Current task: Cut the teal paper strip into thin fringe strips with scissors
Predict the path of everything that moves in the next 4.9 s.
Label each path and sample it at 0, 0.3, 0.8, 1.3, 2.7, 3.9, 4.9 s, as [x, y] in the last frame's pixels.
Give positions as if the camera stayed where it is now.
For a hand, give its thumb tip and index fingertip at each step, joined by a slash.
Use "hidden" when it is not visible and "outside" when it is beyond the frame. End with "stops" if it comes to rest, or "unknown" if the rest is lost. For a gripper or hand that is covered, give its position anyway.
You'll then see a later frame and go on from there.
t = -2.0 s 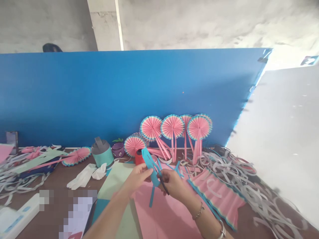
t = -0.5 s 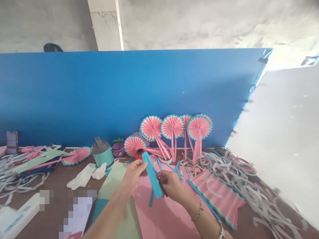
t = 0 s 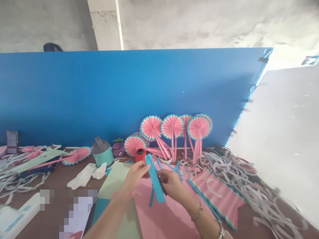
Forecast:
teal paper strip: [156, 179] [155, 178] [152, 173] [151, 173] [140, 158] stops
left hand: [152, 164]/[148, 170] [151, 163]/[148, 170] [144, 159]/[145, 166] [141, 159]/[140, 162] stops
right hand: [163, 186]/[155, 181] [157, 180]/[157, 178] [160, 184]/[157, 174] [160, 184]/[157, 175] [154, 192]/[154, 184] [154, 189]/[155, 183] [154, 188]/[156, 184]

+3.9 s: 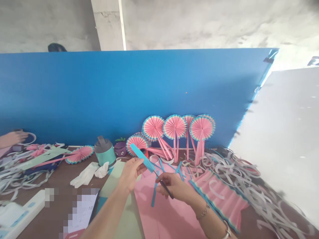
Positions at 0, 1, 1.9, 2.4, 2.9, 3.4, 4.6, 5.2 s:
teal paper strip: [143, 158] [142, 158] [143, 159] [144, 158] [149, 162] [149, 162] [152, 165] [152, 165]
left hand: [145, 158]/[144, 161] [146, 158]/[143, 161] [145, 159]/[144, 161] [146, 159]/[145, 163] [152, 163]/[147, 168] [151, 162]/[147, 167] [152, 164]/[148, 168] [154, 165]/[149, 169]

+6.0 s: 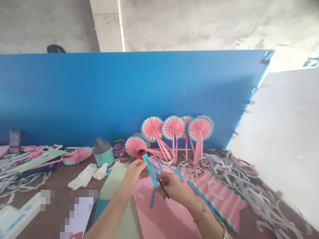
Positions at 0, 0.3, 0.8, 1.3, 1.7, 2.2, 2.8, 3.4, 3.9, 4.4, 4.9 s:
black-handled scissors: [160, 182] [160, 181] [160, 182] [167, 175] [166, 173] [166, 172] [163, 179] [157, 182] stops
teal paper strip: [152, 171] [154, 173] [154, 173] [147, 166] [147, 166] [154, 161] [157, 176] [143, 159] [138, 154] [140, 155] [140, 156]
left hand: [148, 162]/[145, 167] [151, 165]/[147, 170] [151, 165]/[147, 171] [140, 157]/[139, 161] [141, 157]/[140, 162] [150, 165]/[153, 157] [158, 172]/[159, 172] [141, 157]/[140, 160] [141, 157]/[138, 154] [144, 159]/[142, 157] [144, 159]/[141, 157]
right hand: [156, 190]/[156, 184] [158, 189]/[157, 182] [160, 188]/[157, 183] [164, 184]/[160, 172] [162, 180]/[159, 172] [164, 179]/[160, 173] [162, 185]/[157, 179] [154, 191]/[153, 186] [151, 191]/[151, 187] stops

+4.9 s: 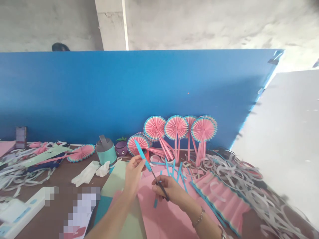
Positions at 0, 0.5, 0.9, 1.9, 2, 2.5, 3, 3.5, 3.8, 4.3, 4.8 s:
teal paper strip: [143, 155] [143, 155] [142, 155] [142, 155] [141, 155] [141, 156] [141, 157] [146, 162] [149, 167] [146, 163] [148, 163]
left hand: [146, 158]/[143, 156] [146, 159]/[143, 157] [145, 158]/[142, 157] [146, 159]/[143, 157] [146, 158]/[143, 157] [145, 158]/[144, 161] [144, 158]/[144, 161] [146, 159]/[144, 163] [148, 160]/[146, 165] [145, 158]/[144, 162] [148, 160]/[146, 165]

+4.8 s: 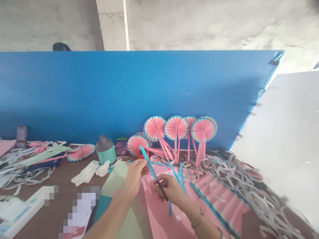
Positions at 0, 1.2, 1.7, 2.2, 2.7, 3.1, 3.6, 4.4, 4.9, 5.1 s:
teal paper strip: [148, 163] [149, 165] [150, 166] [150, 168] [150, 168] [151, 171] [152, 173] [153, 175] [154, 179] [154, 179]

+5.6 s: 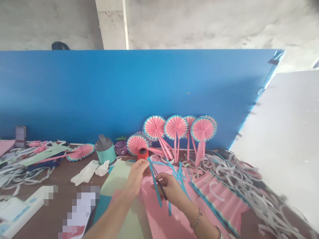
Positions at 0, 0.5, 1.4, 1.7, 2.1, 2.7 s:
black-handled scissors: [158, 181] [171, 174] [168, 184] stops
teal paper strip: [155, 182] [157, 192] stops
left hand: [149, 162]/[147, 167] [155, 173]/[154, 177] [150, 165]/[152, 163] [123, 165]/[124, 161] [65, 233]/[73, 219] [70, 234]/[78, 216]
right hand: [150, 187]/[156, 183] [167, 179]/[171, 177] [174, 191]/[172, 186] [177, 189]/[174, 183] [172, 176]/[174, 173] [177, 179]/[179, 180]

